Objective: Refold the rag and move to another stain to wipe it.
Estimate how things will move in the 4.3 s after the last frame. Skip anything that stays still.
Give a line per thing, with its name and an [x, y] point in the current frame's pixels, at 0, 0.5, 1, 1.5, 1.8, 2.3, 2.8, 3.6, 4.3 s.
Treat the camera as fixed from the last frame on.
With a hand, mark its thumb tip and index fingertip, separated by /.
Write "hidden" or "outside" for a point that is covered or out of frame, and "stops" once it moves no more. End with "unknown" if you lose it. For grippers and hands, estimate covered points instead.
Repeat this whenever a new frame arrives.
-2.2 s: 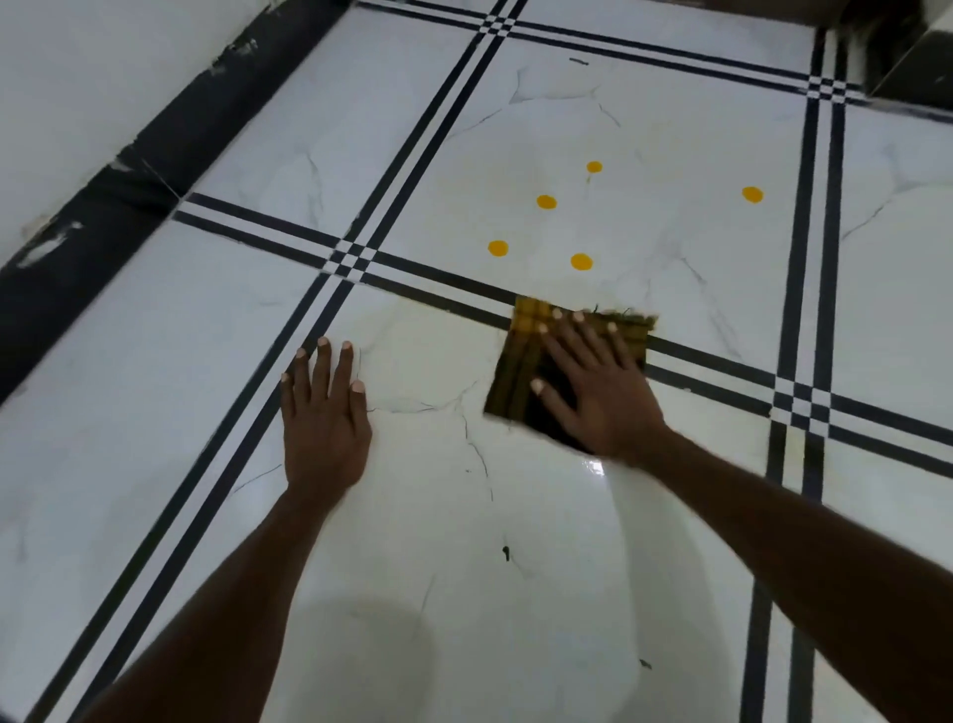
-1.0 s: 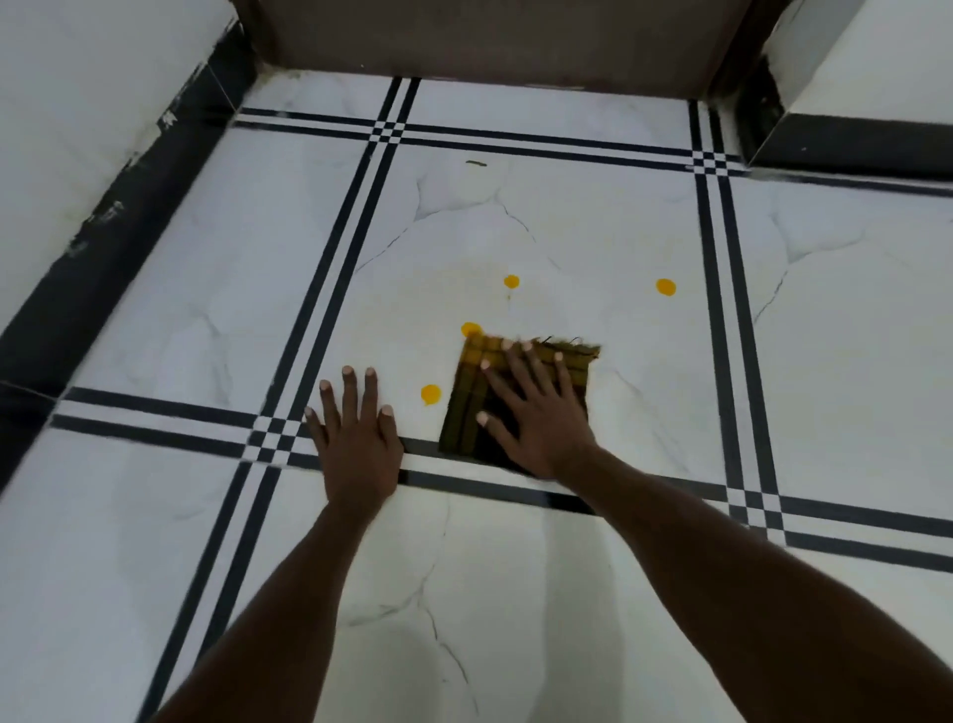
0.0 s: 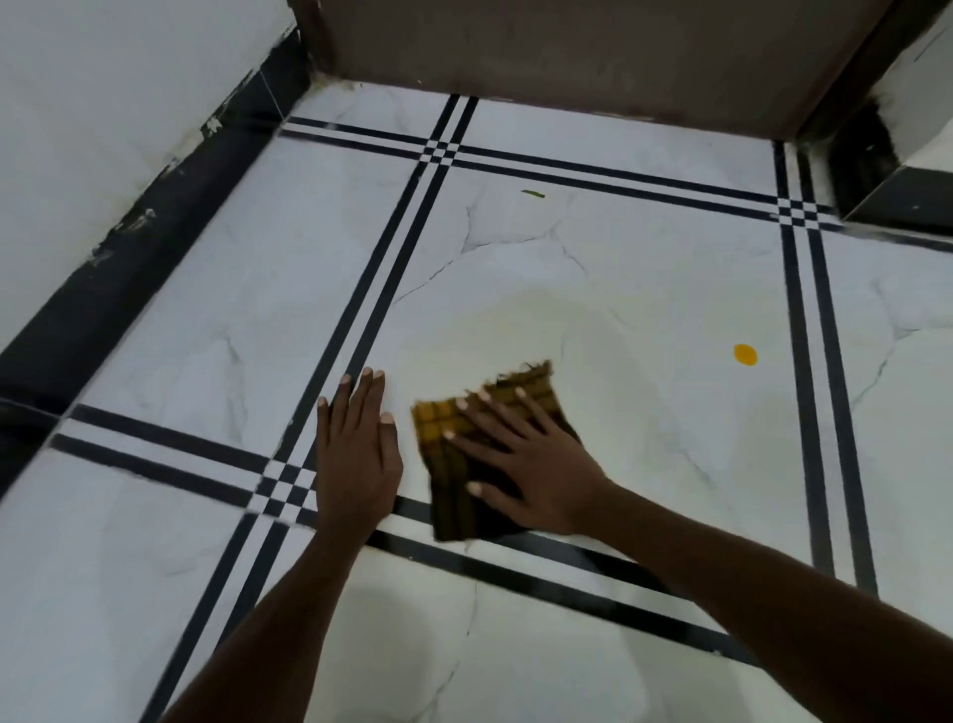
yellow and black plaid rag: [491, 452] [487, 430] [601, 378] [516, 356] [593, 329] [587, 372] [697, 396] [542, 413] [563, 404]
left hand: [382, 416]/[374, 376] [387, 423]/[382, 378] [393, 424]/[386, 376] [390, 421]/[383, 375] [390, 418]/[384, 374] [389, 418]/[383, 374] [391, 421]/[383, 374] [393, 422]/[381, 380] [523, 368]/[506, 369]
right hand: [473, 480]/[454, 430] [459, 457]/[443, 408] [576, 388]/[571, 346] [491, 371]/[483, 335] [566, 339]/[563, 302] [564, 388]/[551, 343] [657, 407]/[662, 361] [512, 430]/[507, 381] [579, 365]/[584, 352]

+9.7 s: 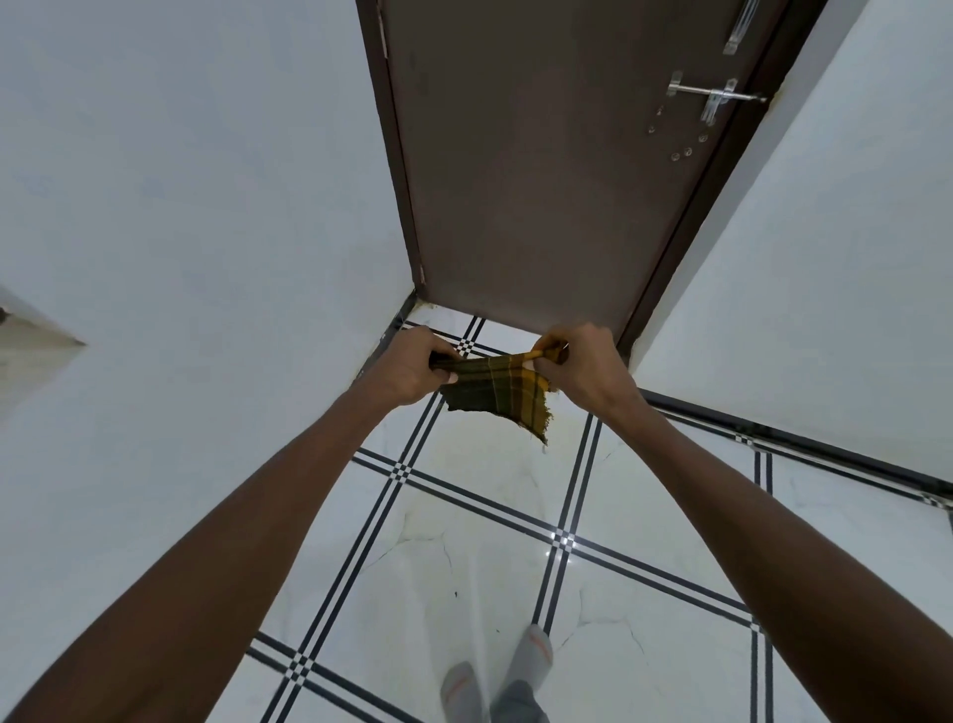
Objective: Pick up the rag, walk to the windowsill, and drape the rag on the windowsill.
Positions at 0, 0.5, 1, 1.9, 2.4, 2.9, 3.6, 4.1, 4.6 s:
yellow and black plaid rag: [499, 388] [476, 368] [453, 419] [490, 487] outside hidden hidden hidden hidden
left hand: [454, 375]/[459, 353] [438, 325]/[451, 331] [438, 370]/[418, 350] [430, 449]/[440, 447] outside unknown
right hand: [529, 357]/[533, 354] [534, 337]/[526, 348] [487, 432]/[490, 390] [536, 449]/[516, 458] outside unknown

